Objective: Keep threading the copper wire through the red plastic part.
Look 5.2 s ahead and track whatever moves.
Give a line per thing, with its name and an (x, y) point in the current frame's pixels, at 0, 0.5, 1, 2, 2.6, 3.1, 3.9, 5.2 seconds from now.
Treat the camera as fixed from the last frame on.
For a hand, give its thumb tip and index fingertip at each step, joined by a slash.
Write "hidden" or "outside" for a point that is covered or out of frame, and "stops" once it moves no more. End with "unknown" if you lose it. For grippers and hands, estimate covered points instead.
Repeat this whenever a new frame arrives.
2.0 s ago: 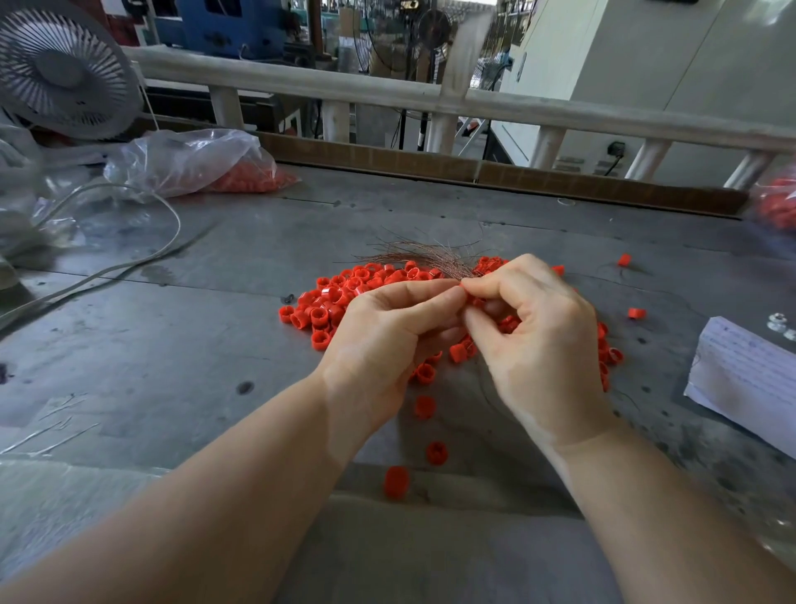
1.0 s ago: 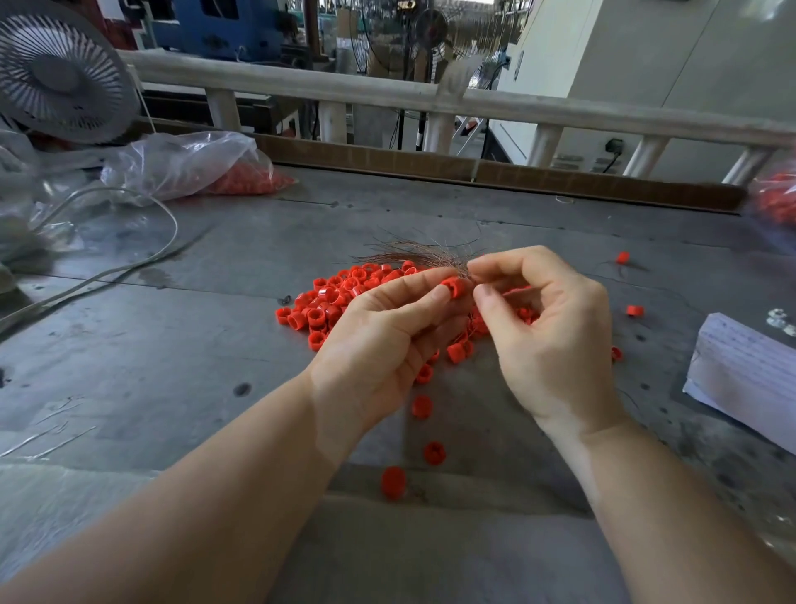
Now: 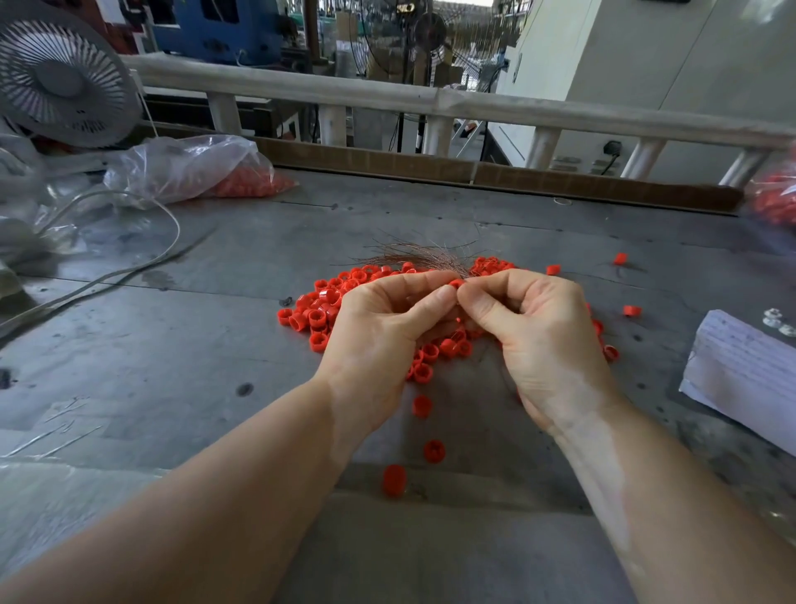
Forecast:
red plastic cap: (456, 285) (474, 287) (454, 276) (455, 272) hidden hidden (473, 296) hidden
left hand: (457, 292)/(465, 277) (469, 311)/(478, 269) (461, 282)/(467, 276) (463, 288)/(474, 262) (489, 309)/(502, 286) (461, 316)/(486, 274) (485, 307)/(490, 276) (460, 310)/(479, 304)
right hand: (451, 286)/(451, 294) (471, 274)/(468, 306) (453, 283)/(451, 269) (478, 265)/(464, 269) (473, 295)/(457, 315) (476, 276)/(463, 300) (483, 260)/(465, 320) (443, 297)/(423, 306)

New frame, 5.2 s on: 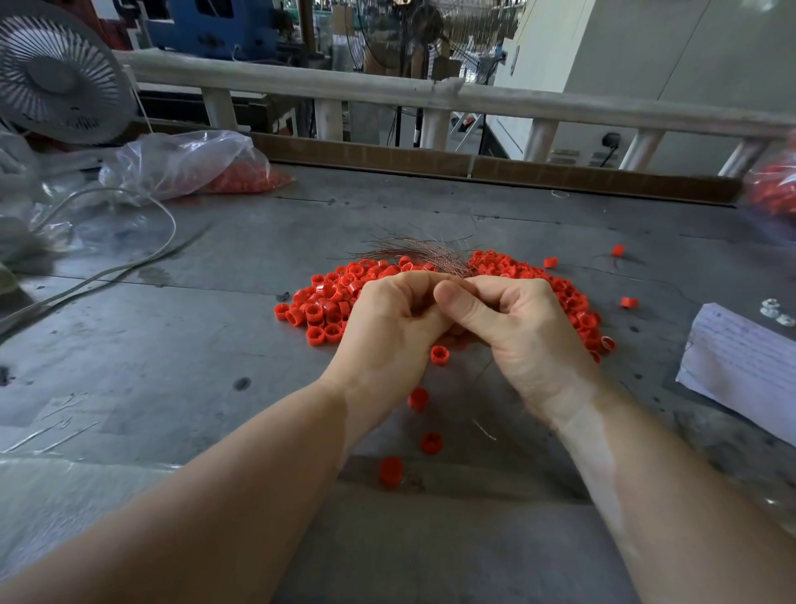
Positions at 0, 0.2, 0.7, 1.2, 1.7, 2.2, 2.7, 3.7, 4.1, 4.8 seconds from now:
thin copper wire strand: (479, 374) (482, 374) hidden hidden hidden hidden (463, 269) (476, 372) (482, 418) (461, 397)
left hand: (458, 303)/(476, 297) (460, 304)/(473, 299) (462, 291)/(477, 261) (463, 286)/(468, 258) (464, 287)/(470, 267) (463, 285)/(462, 258) (460, 287)/(460, 262) (463, 280)/(468, 266) (461, 285)/(467, 278) (459, 303)/(480, 303)
right hand: (439, 289)/(420, 299) (437, 290)/(416, 299) (479, 262)/(449, 276) (472, 282)/(456, 269) (475, 279)/(460, 262) (468, 284)/(457, 267) (465, 284)/(460, 268) (462, 269)/(456, 277) (436, 284)/(446, 295) (459, 274)/(496, 333)

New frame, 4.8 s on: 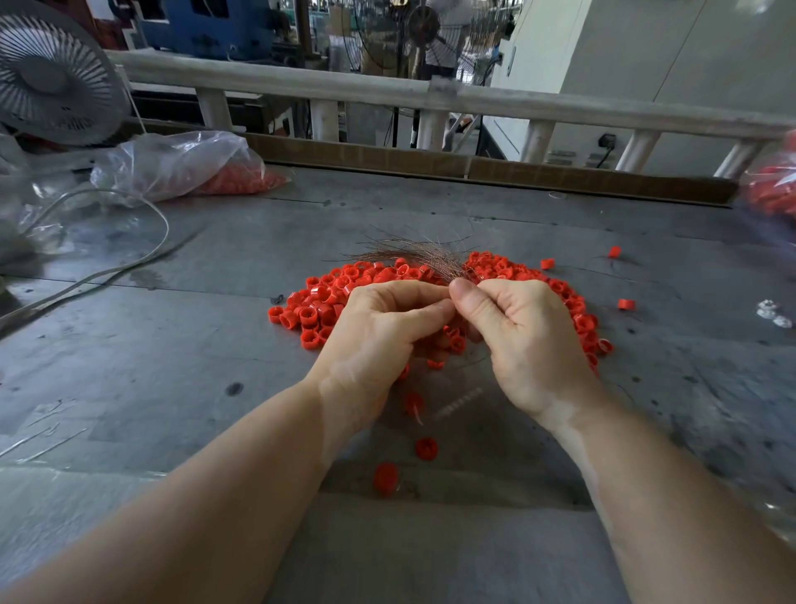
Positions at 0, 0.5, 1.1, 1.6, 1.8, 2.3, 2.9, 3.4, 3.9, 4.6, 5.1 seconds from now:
red plastic cap: (464, 285) (469, 287) (462, 293) (461, 293) (461, 291) (443, 282) (448, 281) (460, 276) (453, 279) (441, 282) (447, 278)
thin copper wire strand: (458, 402) hidden hidden hidden hidden hidden hidden hidden hidden hidden (457, 278)
left hand: (455, 306)/(477, 307) (444, 293)/(474, 281) (458, 308)/(471, 293) (459, 306)/(473, 291) (462, 307)/(477, 288) (440, 297)/(451, 272) (446, 295)/(458, 273) (459, 295)/(464, 266) (463, 300)/(478, 258) (454, 298)/(459, 259) (449, 291)/(453, 264)
right hand: (455, 277)/(492, 337) (445, 285)/(473, 316) (458, 297)/(483, 312) (464, 299)/(488, 309) (469, 298)/(489, 310) (446, 285)/(443, 284) (449, 279)/(446, 291) (468, 280)/(469, 301) (465, 280)/(465, 302) (444, 287)/(444, 283) (451, 280)/(449, 282)

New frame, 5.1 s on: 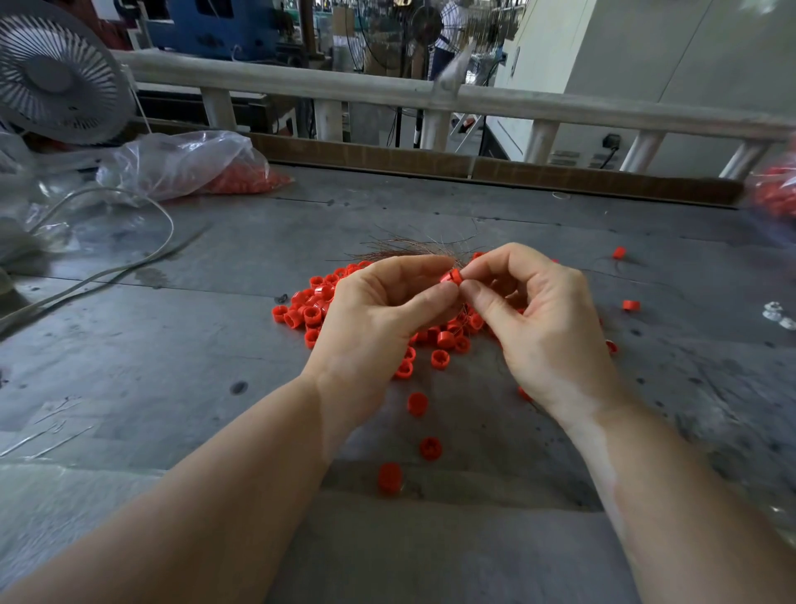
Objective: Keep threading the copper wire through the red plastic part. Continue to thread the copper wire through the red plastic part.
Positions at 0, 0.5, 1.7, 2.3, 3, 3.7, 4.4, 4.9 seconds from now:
thin copper wire strand: (461, 278) (466, 278) (470, 273) (448, 280) (453, 294) stops
left hand: (453, 291)/(458, 264) (451, 292)/(456, 264) (439, 281)/(445, 286) (436, 281)/(442, 283) (446, 290)/(455, 285) (443, 299)/(445, 298) (444, 289)/(453, 295) (443, 298)/(450, 296)
right hand: (455, 280)/(453, 282) (464, 269)/(468, 274) (483, 263)/(485, 270) (465, 283)/(450, 276) (462, 294)/(458, 298) stops

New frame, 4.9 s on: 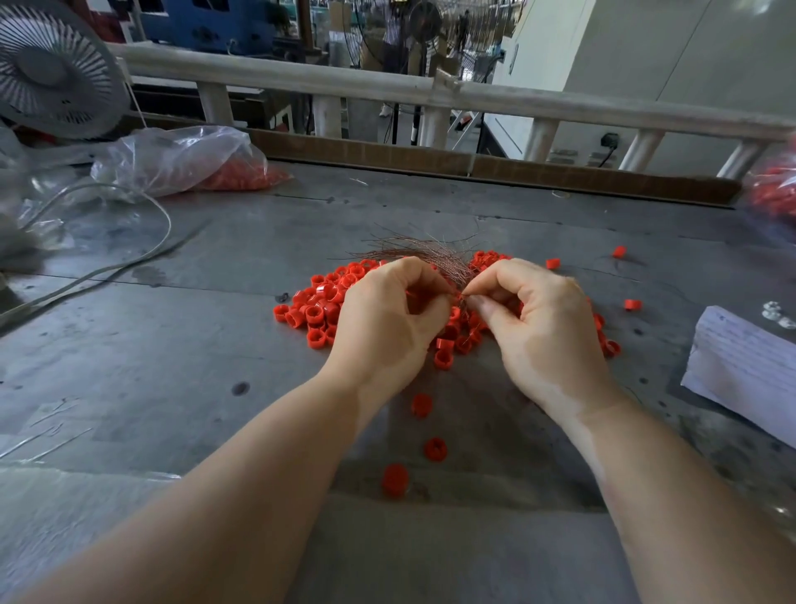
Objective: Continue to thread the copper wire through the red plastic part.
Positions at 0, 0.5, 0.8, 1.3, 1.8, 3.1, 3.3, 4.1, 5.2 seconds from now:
thin copper wire strand: (458, 295) (456, 295) (458, 290) (460, 294) (464, 285) (489, 307) (505, 319) (510, 334) (509, 335)
left hand: (447, 297)/(456, 295) (444, 298)/(450, 296) (442, 294)/(454, 296) (454, 297)/(463, 295) (448, 295)/(460, 279) (449, 297)/(457, 267) (452, 295)/(458, 263) (449, 297)/(462, 266) (437, 290)/(458, 273)
right hand: (465, 297)/(461, 300) (467, 297)/(464, 299) (463, 292)/(459, 290) (461, 295)/(458, 296) (471, 282)/(466, 289) (477, 269)/(470, 264) (482, 267)/(480, 258) (474, 276)/(474, 267) (479, 275)/(475, 270)

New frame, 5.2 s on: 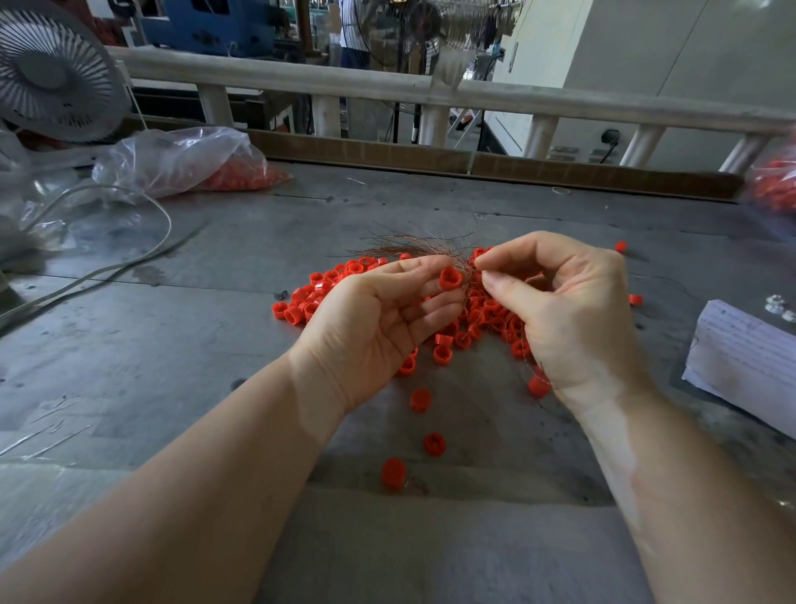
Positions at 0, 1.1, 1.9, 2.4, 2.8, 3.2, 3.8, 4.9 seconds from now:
thin copper wire strand: (506, 329) (506, 322) (469, 277) (469, 279) (471, 281) (472, 283) (473, 288) (481, 319)
left hand: (434, 284)/(455, 268) (444, 280)/(464, 267) (442, 290)/(464, 268) (432, 290)/(455, 264) (435, 293)/(459, 264) (440, 295)/(465, 270) (443, 295)/(461, 271) (447, 292)/(474, 265)
right hand: (476, 269)/(472, 263) (473, 271)/(471, 265) (463, 278)/(457, 277) (465, 276)/(454, 273) (469, 277)/(455, 273) (467, 279)/(457, 274) (464, 282)/(459, 273) (460, 284)/(462, 278)

